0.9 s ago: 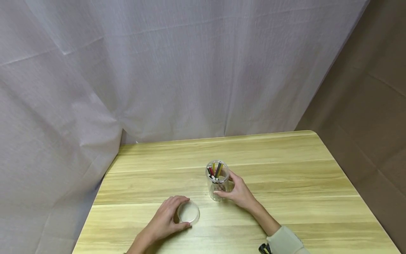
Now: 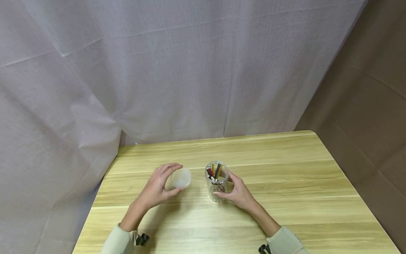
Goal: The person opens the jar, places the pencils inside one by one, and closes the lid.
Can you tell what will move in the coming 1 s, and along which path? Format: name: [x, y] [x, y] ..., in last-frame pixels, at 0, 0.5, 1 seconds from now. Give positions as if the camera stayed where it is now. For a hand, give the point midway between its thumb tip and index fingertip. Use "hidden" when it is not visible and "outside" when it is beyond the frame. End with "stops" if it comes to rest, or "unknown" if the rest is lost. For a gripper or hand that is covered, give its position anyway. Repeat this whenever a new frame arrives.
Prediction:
round translucent white jar lid: [181, 178] [196, 168] [216, 171]
left hand: [190, 177] [205, 166] [221, 170]

